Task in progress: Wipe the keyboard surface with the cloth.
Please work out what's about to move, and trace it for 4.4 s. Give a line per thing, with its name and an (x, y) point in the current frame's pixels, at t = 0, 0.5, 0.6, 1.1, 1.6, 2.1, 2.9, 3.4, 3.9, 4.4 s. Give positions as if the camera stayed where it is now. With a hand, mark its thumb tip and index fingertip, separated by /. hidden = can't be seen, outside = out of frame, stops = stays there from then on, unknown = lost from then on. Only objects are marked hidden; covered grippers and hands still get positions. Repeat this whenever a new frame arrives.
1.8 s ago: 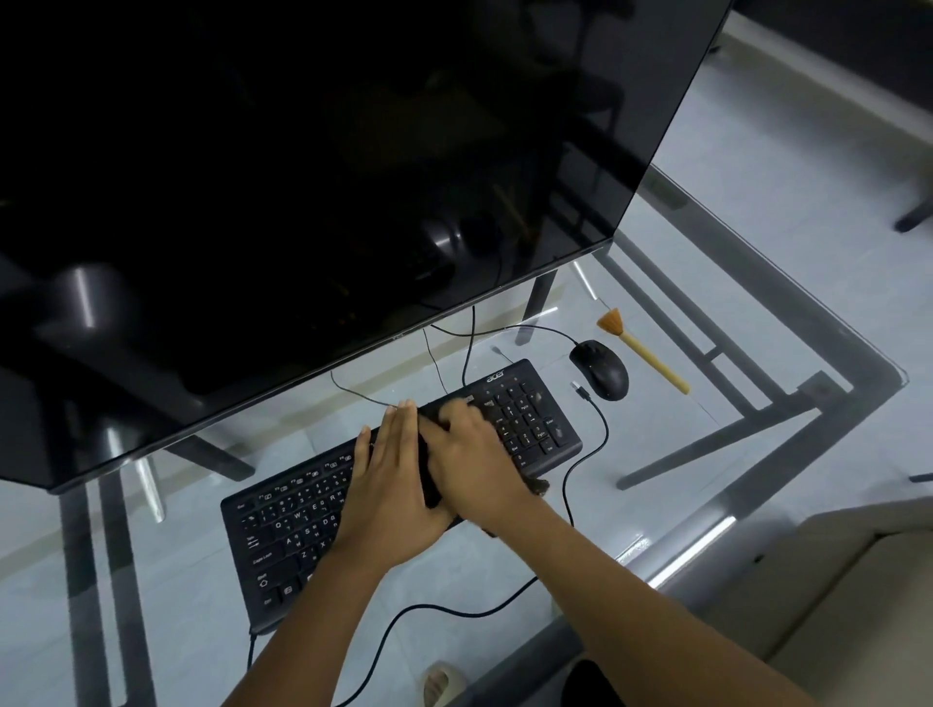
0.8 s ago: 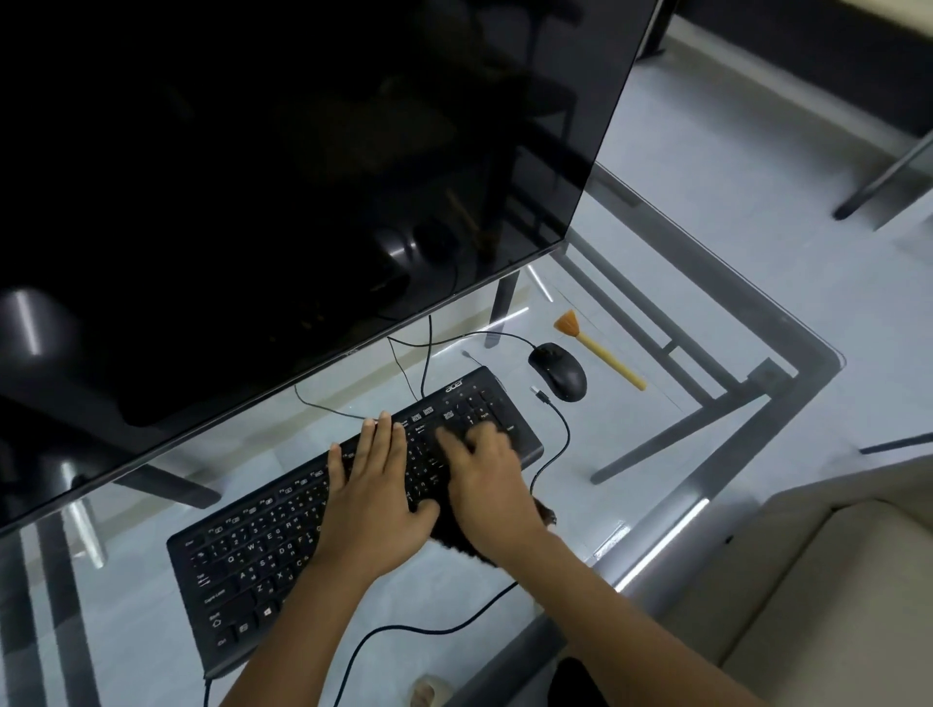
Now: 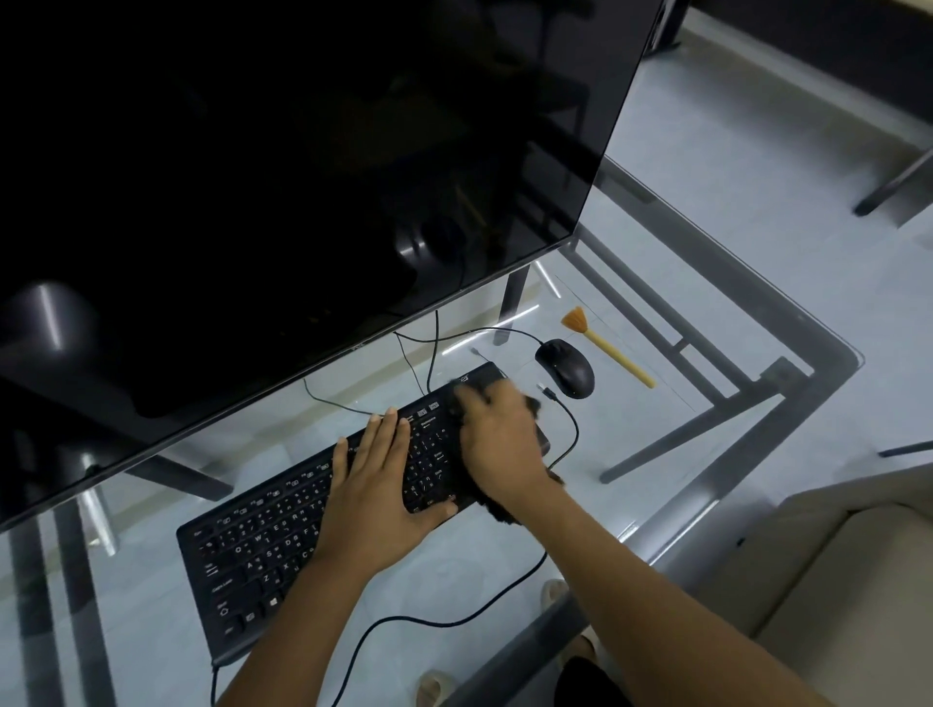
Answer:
black cleaning cloth: (481, 469) (485, 441) (467, 479) (479, 441) (515, 466) (479, 509) (380, 545) (335, 563) (286, 608) (289, 615)
left hand: (457, 496)/(402, 414) (457, 502)/(401, 411) (456, 501)/(400, 411) (458, 501)/(400, 409) (459, 500)/(402, 407) (315, 520)/(243, 470) (256, 553)/(199, 513) (281, 593)/(174, 520) (278, 617)/(160, 541) (279, 626)/(149, 546)
right hand: (468, 414)/(464, 388) (490, 387)/(488, 358) (454, 424)/(443, 396) (477, 389)/(468, 362) (525, 424)/(518, 392) (473, 455)/(465, 418) (350, 485)/(326, 449) (302, 513)/(274, 481) (229, 567)/(196, 532) (241, 595)/(187, 593)

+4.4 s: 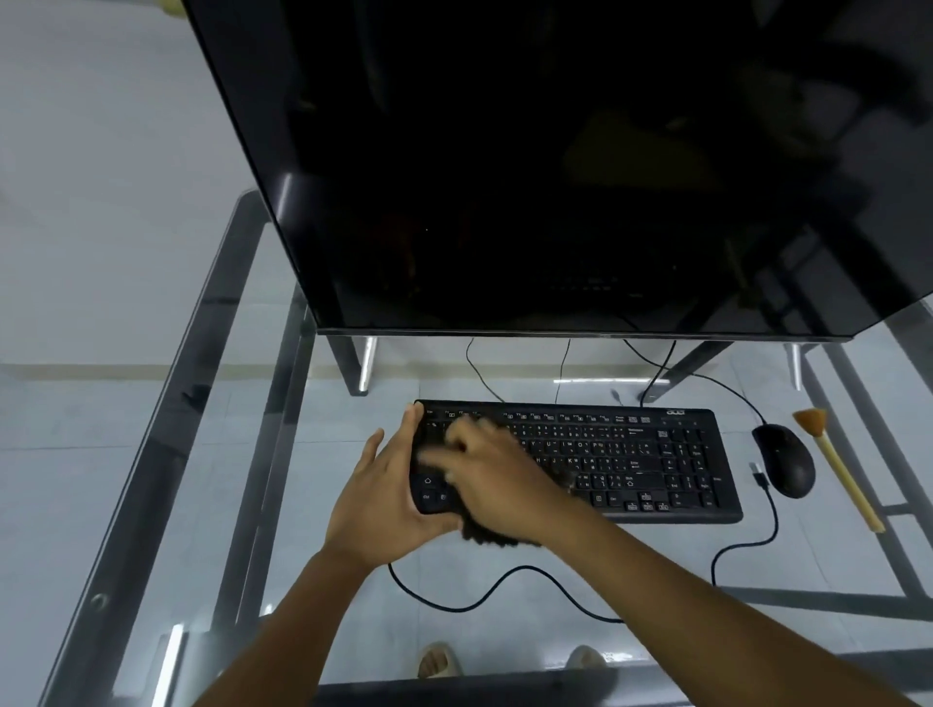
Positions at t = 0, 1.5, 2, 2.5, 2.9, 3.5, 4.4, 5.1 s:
black cleaning cloth: (478, 513) (513, 488) (523, 540) (564, 538) (576, 541) (641, 508) (664, 475) outside
left hand: (478, 516)/(419, 399) (479, 515)/(422, 402) (482, 526)/(425, 404) (479, 504)/(436, 415) (574, 465)/(556, 410) (565, 477)/(556, 431) (593, 466)/(555, 419) outside
right hand: (450, 475)/(418, 449) (516, 431)/(514, 397) (504, 499)/(472, 468) (556, 499)/(552, 453) (566, 472)/(558, 435) (642, 442)/(647, 405) (694, 432)/(712, 418) outside

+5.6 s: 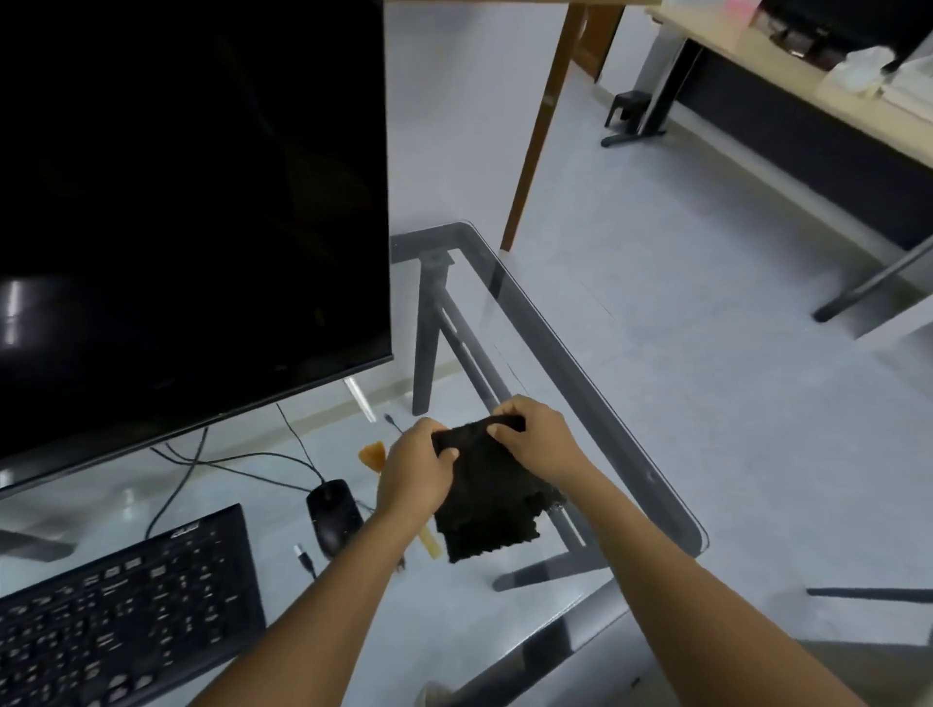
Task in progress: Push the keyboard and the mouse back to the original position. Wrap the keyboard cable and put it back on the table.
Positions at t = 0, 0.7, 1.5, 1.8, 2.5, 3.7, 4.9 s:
black keyboard: (102, 624) (102, 624) (49, 656) (57, 657) (45, 570) outside outside
black wired mouse: (334, 516) (334, 516) (334, 516) (334, 516) (334, 516) (282, 471) (260, 452)
left hand: (453, 442)/(446, 430) (450, 479)/(419, 419) outside outside outside (119, 615)/(114, 553) outside
right hand: (494, 426)/(492, 422) (460, 454)/(470, 416) (148, 622)/(198, 548) (182, 609)/(243, 576) (194, 506)/(235, 488) (275, 492)/(280, 449) outside

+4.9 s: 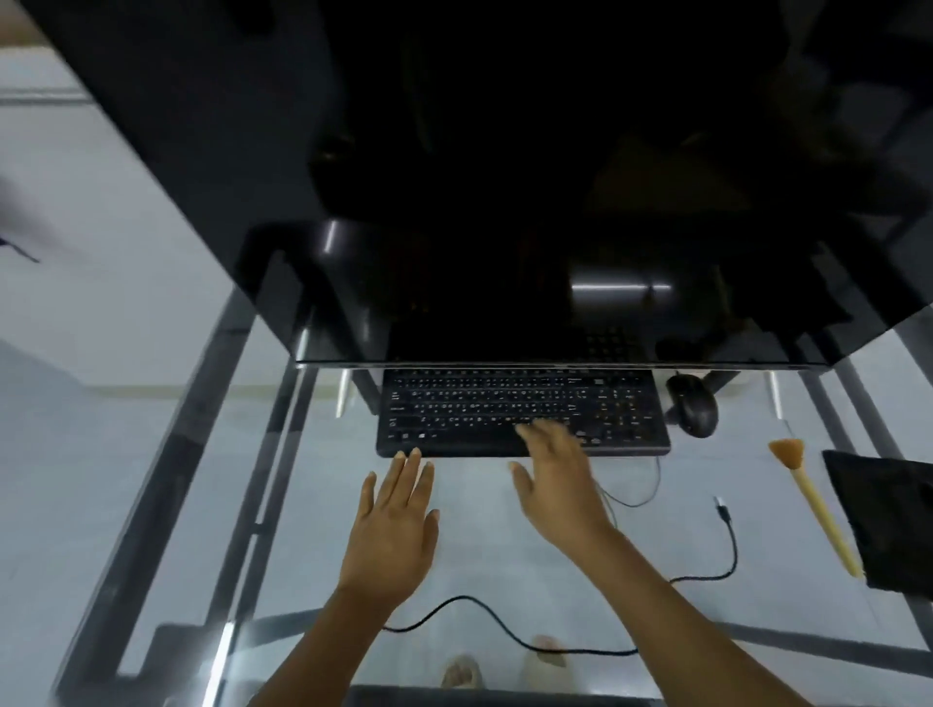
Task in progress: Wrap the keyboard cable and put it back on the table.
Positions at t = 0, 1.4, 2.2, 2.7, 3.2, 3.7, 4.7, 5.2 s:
black USB keyboard cable: (532, 647) (530, 580) outside (786, 54) hidden hidden outside (815, 49)
left hand: (432, 511)/(423, 474) (478, 355)/(480, 404) outside (689, 80)/(748, 185) unknown
right hand: (514, 464)/(522, 426) (479, 381)/(484, 405) (645, 200)/(614, 235) (705, 17)/(688, 58) outside outside outside outside/(730, 69)

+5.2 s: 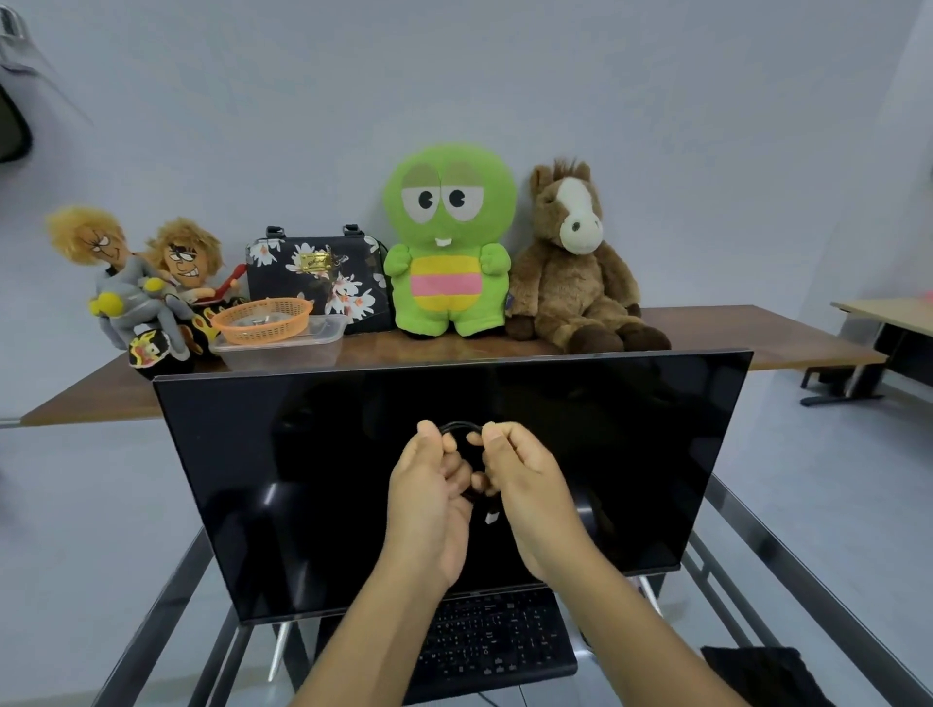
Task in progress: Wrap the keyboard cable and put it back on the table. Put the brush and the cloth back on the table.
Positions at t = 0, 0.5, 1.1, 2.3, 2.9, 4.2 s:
black cleaning cloth: (765, 679) (765, 679) (765, 679) (765, 679) (788, 704) (856, 317)
black USB keyboard cable: (466, 455) (601, 558) (623, 685) (632, 698) (613, 679) hidden
yellow-handled brush: outside outside outside (692, 671) outside (775, 316)
left hand: (429, 420)/(456, 446) (572, 533)/(592, 557) (605, 651)/(595, 659) (636, 649)/(628, 652) (698, 665)/(671, 654) (772, 289)/(756, 307)
right hand: (484, 430)/(463, 447) (624, 532)/(604, 541) (652, 673)/(644, 681) (681, 650)/(668, 648) (786, 673)/(816, 669) (836, 272)/(831, 257)

